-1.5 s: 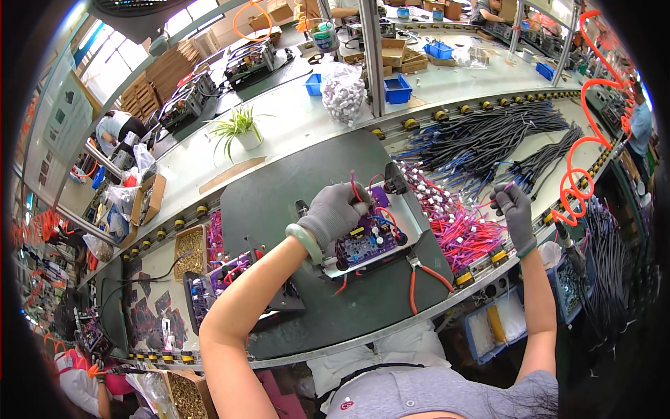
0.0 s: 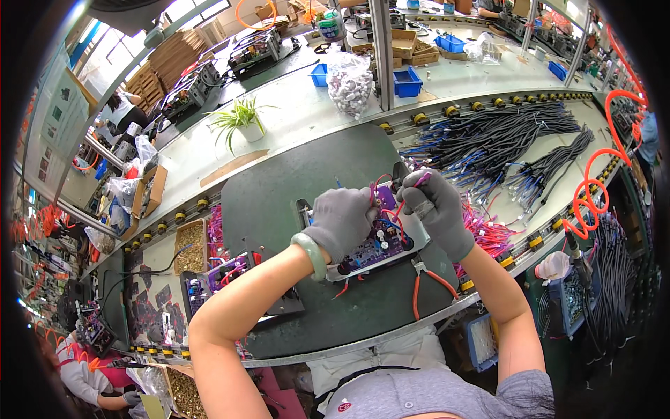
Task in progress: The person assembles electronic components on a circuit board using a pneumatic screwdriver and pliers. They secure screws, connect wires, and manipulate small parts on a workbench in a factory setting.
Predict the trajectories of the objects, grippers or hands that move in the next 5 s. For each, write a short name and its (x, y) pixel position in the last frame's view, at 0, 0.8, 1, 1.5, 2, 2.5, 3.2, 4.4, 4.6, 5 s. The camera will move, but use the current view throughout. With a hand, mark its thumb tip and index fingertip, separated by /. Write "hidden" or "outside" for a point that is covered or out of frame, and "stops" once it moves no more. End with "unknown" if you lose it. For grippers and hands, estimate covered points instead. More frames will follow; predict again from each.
short red and purple wire: (409, 193) (417, 198) (427, 234) (413, 250) (403, 191) (396, 197) (387, 193) (418, 179) (417, 177) (399, 188)
left hand: (373, 213)/(367, 209) (372, 209)/(370, 198) (401, 259)/(396, 246) (392, 278)/(385, 260) (337, 232)/(322, 202) (335, 234)/(323, 204) (334, 233)/(323, 206) (332, 232)/(322, 207) (336, 230)/(325, 206) (397, 199)/(397, 191)
right hand: (404, 192)/(405, 187) (425, 189)/(422, 185) (432, 230)/(428, 223) (396, 265)/(396, 258) (392, 211)/(393, 206) (390, 218)/(393, 214) (388, 220)/(393, 214) (392, 221)/(387, 218) (387, 218)/(384, 215) (402, 185)/(402, 180)

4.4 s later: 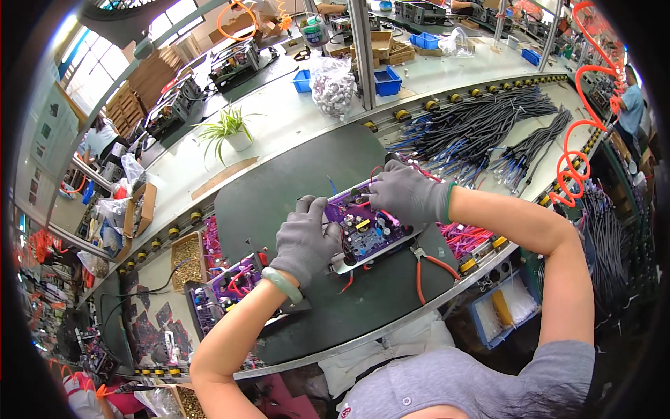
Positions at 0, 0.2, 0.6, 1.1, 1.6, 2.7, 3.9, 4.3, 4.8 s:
short red and purple wire: (410, 167) (409, 165) (393, 176) (389, 160) (385, 166) (388, 173) (374, 179) (377, 178) (381, 179)
left hand: (333, 225)/(321, 202) (337, 223)/(323, 201) (393, 187)/(391, 180) (391, 173)/(384, 171) (386, 183)/(382, 180) (384, 183)/(378, 183) (373, 181)/(368, 180) (373, 189)/(367, 188) (376, 182)/(371, 182)
right hand: (389, 209)/(384, 207) (385, 206)/(381, 204) (396, 173)/(396, 168) (402, 173)/(402, 168) (410, 181)/(399, 167) (407, 182)/(398, 169) (401, 181)/(398, 170) (400, 180)/(396, 164) (397, 180)/(393, 166)

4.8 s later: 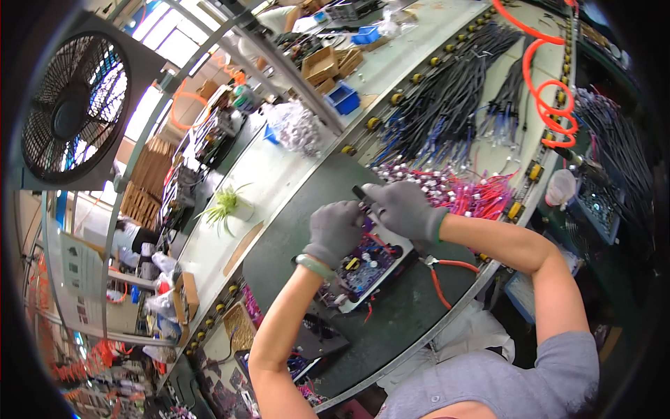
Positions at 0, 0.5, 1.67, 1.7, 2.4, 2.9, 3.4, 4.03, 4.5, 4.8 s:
short red and purple wire: (362, 209) (355, 221) hidden hidden hidden hidden hidden hidden hidden hidden
black power cable with blue leads: hidden hidden (443, 233) (433, 240) (378, 327) (386, 296) (391, 290) (300, 349) (303, 346) (315, 332)
left hand: (358, 216)/(354, 217) (313, 301)/(302, 282) (396, 312)/(396, 304) (388, 314)/(391, 307) (316, 380)/(304, 373) (305, 347)/(299, 335) (312, 344)/(308, 336) (256, 348)/(252, 343) (266, 339)/(267, 335) (281, 330)/(281, 328)
right hand: (375, 206)/(368, 192) (448, 170)/(441, 165) (392, 340)/(370, 335) (392, 341)/(371, 334) (334, 341)/(307, 336) (324, 332)/(313, 327) (332, 328)/(324, 325) (274, 345)/(253, 338) (271, 331)/(241, 336) (280, 324)/(273, 319)

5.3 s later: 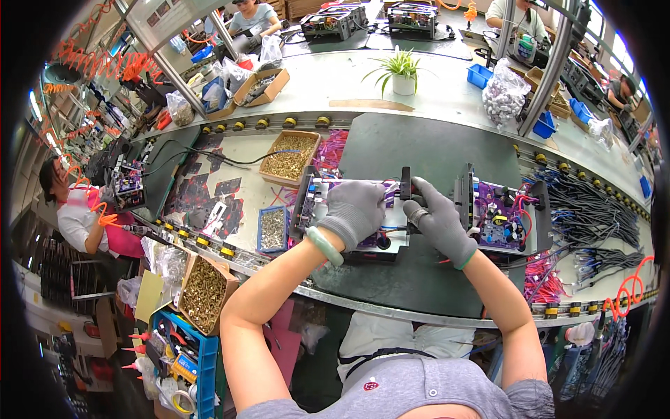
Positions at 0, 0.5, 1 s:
left hand: (383, 201)/(374, 200) (391, 200)/(385, 197) (393, 198)/(392, 192)

